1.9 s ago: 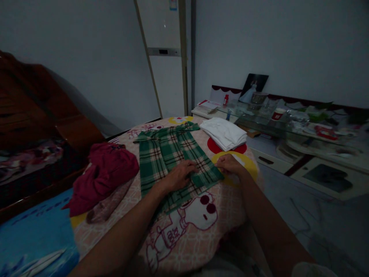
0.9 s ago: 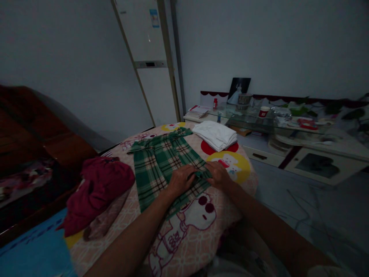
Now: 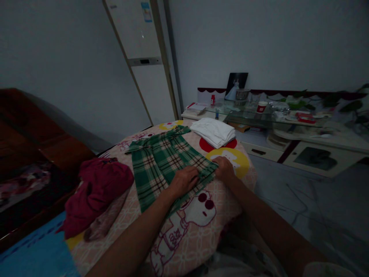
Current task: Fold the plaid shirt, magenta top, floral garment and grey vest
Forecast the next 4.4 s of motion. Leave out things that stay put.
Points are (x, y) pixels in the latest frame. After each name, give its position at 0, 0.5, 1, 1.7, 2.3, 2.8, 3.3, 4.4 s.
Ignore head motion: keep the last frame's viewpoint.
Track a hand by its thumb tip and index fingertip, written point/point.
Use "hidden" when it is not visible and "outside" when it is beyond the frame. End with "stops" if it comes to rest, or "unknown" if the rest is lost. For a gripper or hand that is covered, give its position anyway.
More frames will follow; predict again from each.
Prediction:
green plaid shirt: (165, 162) (166, 163) (167, 163) (167, 165) (167, 165) (166, 162) (172, 167) (171, 164)
left hand: (197, 177)/(198, 178) (198, 182)/(198, 184) (198, 184)/(200, 185) (197, 185)/(199, 185) (198, 186)/(199, 187) (183, 166)/(185, 168) (173, 145)/(173, 141) unknown
right hand: (216, 168)/(211, 162) (217, 170)/(212, 161) (194, 162)/(190, 156) (193, 148)/(193, 149) (189, 151)/(187, 149) (184, 163)/(187, 164) (185, 177)/(191, 174) (185, 177)/(187, 180)

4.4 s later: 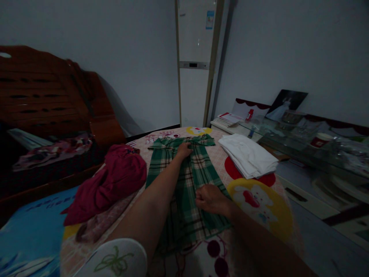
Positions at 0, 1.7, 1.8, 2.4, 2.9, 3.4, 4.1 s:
right hand: (199, 200)/(200, 204) (181, 213)/(178, 213) (181, 213)/(178, 213) (185, 214)/(182, 214) (187, 211)/(182, 212) (194, 192)/(193, 190) (195, 219)/(187, 225)

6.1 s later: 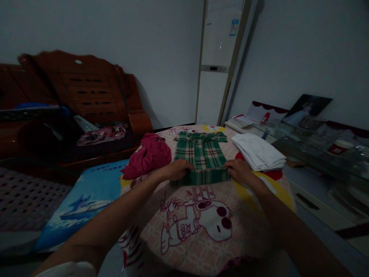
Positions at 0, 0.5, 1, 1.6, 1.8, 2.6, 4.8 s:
green plaid shirt: (200, 156) (199, 150) (200, 151) (205, 175) (205, 177) (200, 179) (201, 180)
left hand: (182, 173)/(194, 175) (190, 167)/(195, 162) unknown
right hand: (229, 169)/(222, 170) (218, 165)/(212, 160) (220, 168)/(216, 169) (221, 175)/(223, 179) (213, 162)/(215, 166) (198, 158)/(199, 160) (198, 160)/(195, 160)

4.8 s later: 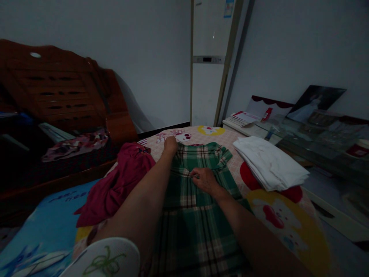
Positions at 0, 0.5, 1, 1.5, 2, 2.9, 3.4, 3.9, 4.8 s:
left hand: (175, 144)/(175, 142) (199, 153)/(203, 147) (189, 151)/(190, 144) (165, 159)/(161, 160) (168, 152)/(169, 149) (186, 147)/(187, 142) (165, 152)/(166, 148) (171, 151)/(173, 144) (174, 143)/(172, 146)

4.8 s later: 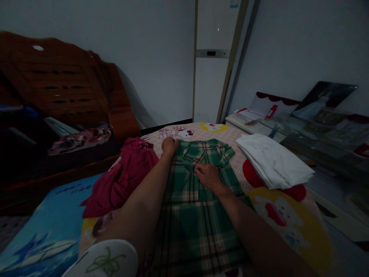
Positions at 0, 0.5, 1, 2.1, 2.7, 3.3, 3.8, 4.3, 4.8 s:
left hand: (176, 139)/(174, 142) (172, 139)/(172, 139) (187, 139)/(190, 139) (193, 148)/(195, 145) (195, 151)/(197, 149) (218, 154)/(222, 150) (215, 153)/(218, 147) (200, 148)/(201, 143) (200, 142)/(205, 138)
right hand: (196, 170)/(195, 172) (193, 172)/(193, 168) (194, 171)/(193, 168) (200, 170)/(199, 166) (227, 149)/(223, 149) (229, 158)/(225, 155) (220, 153)/(215, 146) (220, 161)/(217, 158) (224, 158)/(222, 159)

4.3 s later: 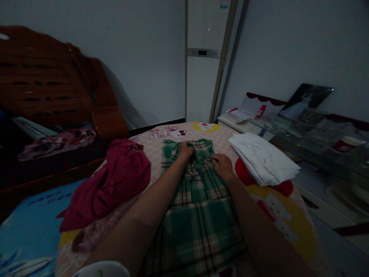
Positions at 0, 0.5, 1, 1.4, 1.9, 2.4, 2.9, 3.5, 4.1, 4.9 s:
left hand: (193, 149)/(194, 144) (193, 142)/(198, 139) (206, 144)/(205, 140) (205, 143)/(207, 140) (204, 143)/(210, 139) (189, 138)/(191, 132) (191, 147)/(191, 146) (181, 151)/(186, 149) (194, 160)/(201, 158) (189, 153)/(193, 153)
right hand: (214, 161)/(210, 158) (217, 158)/(215, 159) (217, 158)/(215, 159) (217, 158)/(216, 160) (217, 158)/(215, 159) (210, 161)/(210, 159) (211, 162)/(210, 158) (210, 163)/(203, 161) (206, 169)/(199, 168) (204, 175)/(202, 175)

